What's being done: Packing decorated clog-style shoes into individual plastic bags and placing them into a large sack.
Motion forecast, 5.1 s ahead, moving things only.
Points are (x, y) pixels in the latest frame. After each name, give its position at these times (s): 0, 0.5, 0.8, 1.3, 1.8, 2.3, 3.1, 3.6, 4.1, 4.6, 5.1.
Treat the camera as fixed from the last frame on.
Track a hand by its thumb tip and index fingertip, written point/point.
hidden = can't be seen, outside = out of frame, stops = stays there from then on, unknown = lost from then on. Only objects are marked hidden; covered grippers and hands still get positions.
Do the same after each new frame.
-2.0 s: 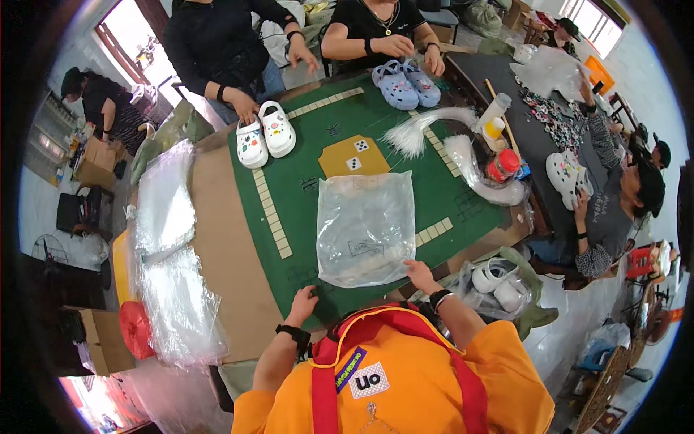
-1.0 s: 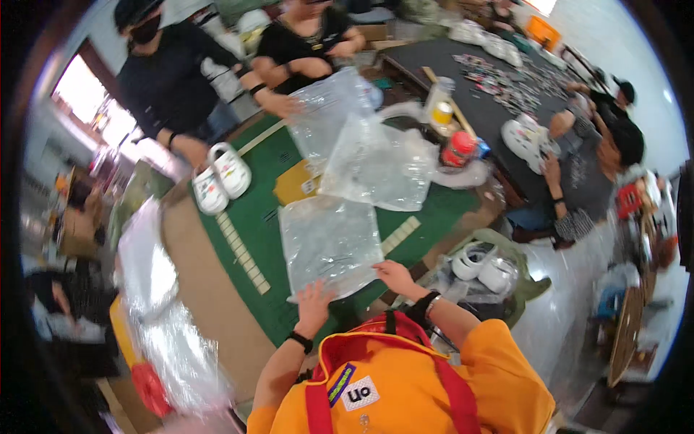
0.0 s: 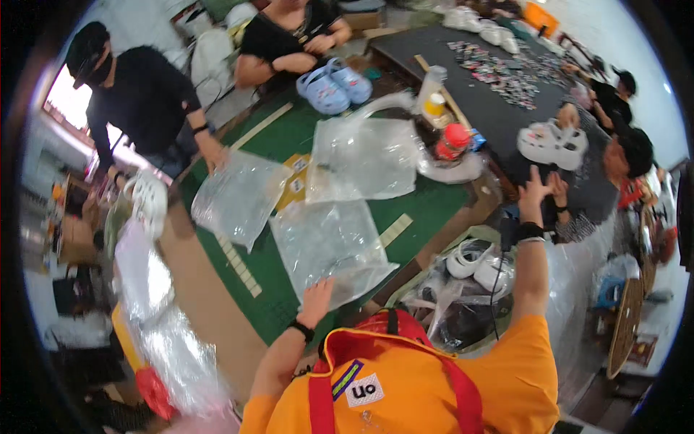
frosted plastic bag: (331, 250) (329, 255) (332, 251) (332, 251) (332, 252) (321, 262) (282, 287) (282, 287) (282, 287) (317, 261) (299, 270)
white decorated clog (left shoe): (548, 152) (548, 152) (548, 152) (394, 183) (372, 190) (311, 231) (212, 370) (213, 362) (214, 362) (213, 351) (222, 341)
white decorated clog (right shoe): (557, 133) (557, 133) (557, 133) (557, 133) (372, 159) (368, 165) (184, 393) (234, 339) (220, 360) (220, 351) (229, 347)
left hand: (326, 293)/(331, 280) (333, 307)/(345, 299) (326, 303)/(335, 293) (327, 315)/(331, 305) (328, 325)/(328, 315) (331, 314)/(328, 302) (257, 353)/(241, 345) (258, 345)/(246, 341) (258, 347)/(250, 338) (281, 325)/(261, 316) (269, 334)/(255, 337)
right hand: (531, 171)/(545, 177) (531, 198)/(517, 200) (477, 190)/(471, 193) (405, 193)/(417, 167) (398, 186)/(395, 176) (376, 170)/(373, 163) (255, 334)/(259, 342) (299, 307)/(305, 314) (287, 327)/(291, 330) (394, 283)/(380, 264) (370, 264)/(367, 263)

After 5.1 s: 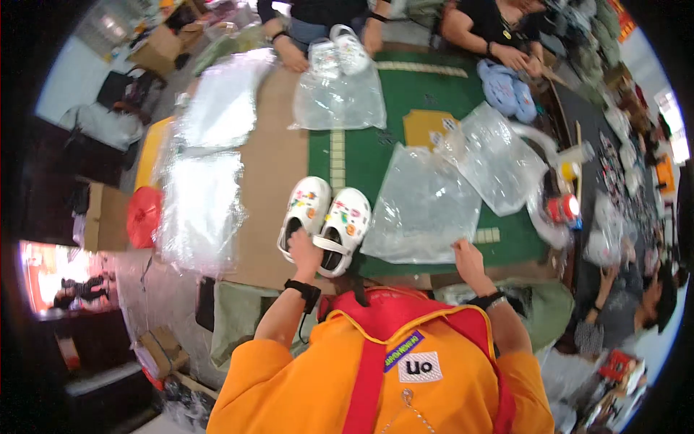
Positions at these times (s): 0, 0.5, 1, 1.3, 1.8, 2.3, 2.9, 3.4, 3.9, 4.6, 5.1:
frosted plastic bag: (423, 208) (431, 204) (423, 200) (414, 186) (405, 182) (406, 181) (399, 171) (398, 172) (397, 172) (396, 171) (408, 173)
white decorated clog (left shoe): (305, 217) (306, 214) (293, 203) (289, 169) (390, 217) (344, 205) (356, 207) (354, 205) (358, 206) (370, 208) (365, 211)
white decorated clog (right shoe): (342, 230) (344, 227) (326, 213) (322, 205) (372, 261) (375, 231) (390, 222) (390, 221) (390, 223) (399, 222) (400, 223)
left hand: (320, 239)/(304, 232) (325, 236)/(310, 224) (302, 222)/(301, 218) (288, 215)/(284, 197) (352, 243)/(363, 227) (355, 224)/(347, 216) (342, 220)/(342, 207) (366, 257)/(372, 250) (342, 237)/(343, 217) (343, 211)/(330, 194) (341, 209)/(342, 208)
right hand: (458, 248)/(457, 245) (461, 238)/(466, 218) (454, 226)/(455, 212) (453, 201)/(458, 181) (434, 223)/(435, 197) (418, 237)/(402, 215) (414, 249)/(409, 235) (409, 242)/(408, 225) (407, 238)/(409, 224) (408, 232)/(412, 206) (416, 243)/(421, 239)

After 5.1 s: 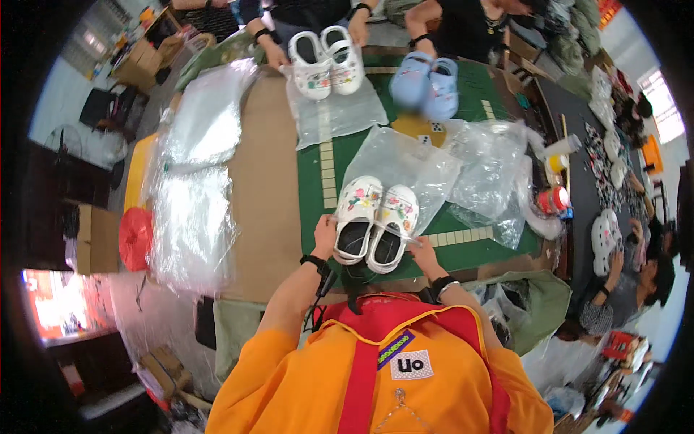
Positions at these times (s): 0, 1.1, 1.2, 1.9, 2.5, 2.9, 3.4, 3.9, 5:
frosted plastic bag: (399, 179) (395, 213) (395, 198) (368, 198) (371, 202) (369, 202) (370, 200) (372, 198) (377, 199)
white decorated clog (left shoe): (356, 218) (373, 198) (359, 197) (353, 181) (353, 181) (352, 181) (359, 177) stops
white decorated clog (right shoe): (393, 228) (424, 200) (410, 193) (397, 185) stops
left hand: (332, 219)/(333, 217) (335, 198)/(336, 197) (319, 161)/(321, 161) (320, 239)/(317, 236) (360, 254)/(361, 237) (354, 238)/(357, 215) (358, 222)/(341, 208) (374, 222)/(364, 213) (344, 248)/(349, 241)
right hand: (410, 246)/(414, 241) (460, 198)/(460, 200) (477, 165)/(476, 169) (424, 243)/(425, 239) (427, 246)/(425, 240) (418, 244)/(417, 243) (417, 251)/(417, 249) (418, 249)/(419, 248) (426, 247)/(426, 247)

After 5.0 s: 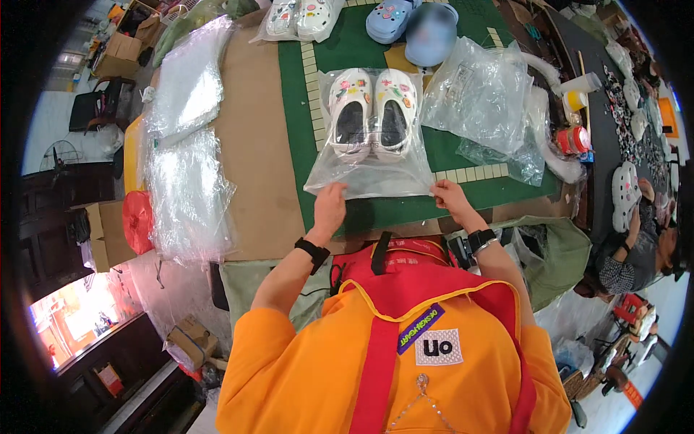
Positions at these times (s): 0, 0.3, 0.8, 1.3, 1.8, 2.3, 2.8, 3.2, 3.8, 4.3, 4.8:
frosted plastic bag: (371, 138) (366, 133) (362, 133) (367, 138) (377, 133) (378, 149) (376, 156) (368, 126) (253, 141) (254, 149) (258, 140)
white decorated clog (left shoe): (350, 114) (350, 114) (350, 114) (348, 120) (351, 120) (357, 141) (352, 153) (341, 127) (224, 140) (228, 144) (236, 128)
white decorated clog (right shoe): (394, 114) (394, 114) (394, 114) (395, 123) (397, 125) (402, 130) (399, 142) (405, 115) (286, 117) (275, 141) (285, 134)
left hand: (340, 196)/(344, 188) (418, 195)/(420, 213) (408, 189)/(408, 206) (274, 166)/(282, 172) (344, 160)/(317, 147) (368, 188)/(373, 184) (361, 187)/(368, 190) (350, 195)/(342, 167) (226, 197)/(224, 177) (226, 191)/(229, 187) (224, 172)/(202, 155)
right hand: (431, 188)/(432, 188) (417, 191)/(417, 188) (409, 193)/(410, 189) (428, 198)/(428, 195) (415, 184)/(420, 185) (404, 166)/(418, 160) (409, 192)/(419, 173) (411, 189)/(414, 167) (291, 192)/(290, 175) (373, 211)/(381, 195) (418, 215)/(424, 210)

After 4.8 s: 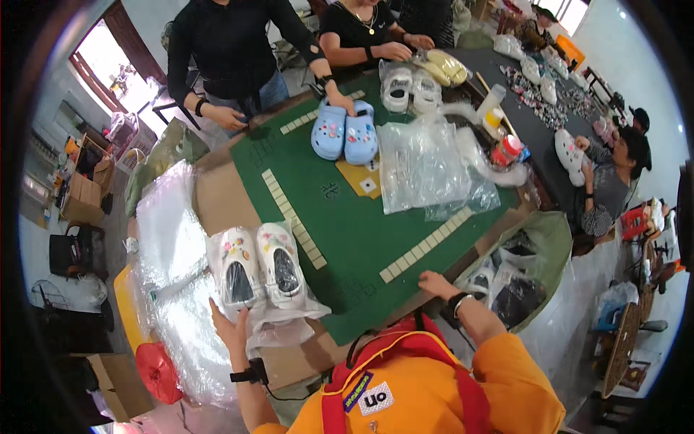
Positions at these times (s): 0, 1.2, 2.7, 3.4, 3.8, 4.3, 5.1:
clear crinkled plastic bag: (461, 182) (415, 231) (386, 248) (365, 239) (358, 240) stops
large green sack: (515, 273) (515, 273) (515, 273) (522, 275) (521, 277) (523, 282) (547, 296)
left hand: (241, 312)/(214, 301) (387, 251)/(359, 226) (350, 299)/(346, 293) (329, 294)/(319, 279) (394, 299)/(395, 291) (447, 309)/(437, 318) (489, 330)/(478, 334)
right hand: (419, 286)/(421, 279) (400, 247)/(386, 238) (441, 254)/(445, 255) (454, 319)/(459, 307) (466, 323)/(466, 321) (501, 338)/(503, 330) (527, 320)/(533, 297)

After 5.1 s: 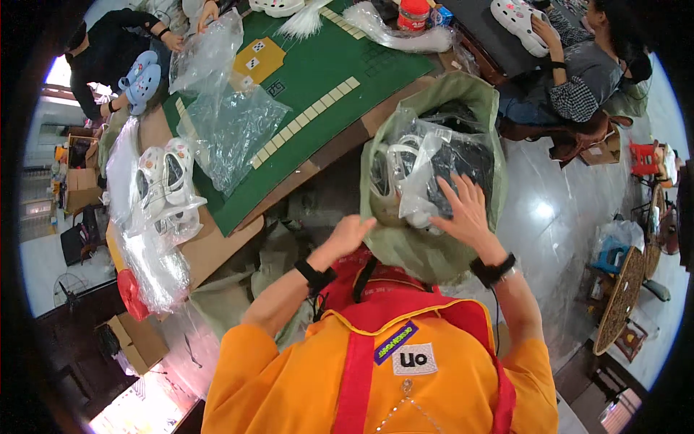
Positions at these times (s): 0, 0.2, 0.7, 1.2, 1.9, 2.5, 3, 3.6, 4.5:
large green sack: (434, 174) (443, 182) (433, 173) (460, 197) (463, 168) (457, 157) (460, 154) (470, 148) (470, 148)
left hand: (373, 221)/(367, 227) (370, 254)/(366, 257) (377, 232)/(367, 244) (416, 234)/(417, 233) (407, 158)/(405, 164) (374, 144)/(379, 150) (376, 165)/(370, 169) (282, 246)/(285, 251) (281, 189)/(284, 194)
right hand: (435, 217)/(442, 182) (431, 214)/(432, 183) (488, 114)/(517, 94) (547, 136)/(535, 134) (552, 126)/(540, 125) (520, 128)/(533, 108) (458, 185)/(457, 148) (405, 140)/(403, 119) (221, 221)/(207, 212)

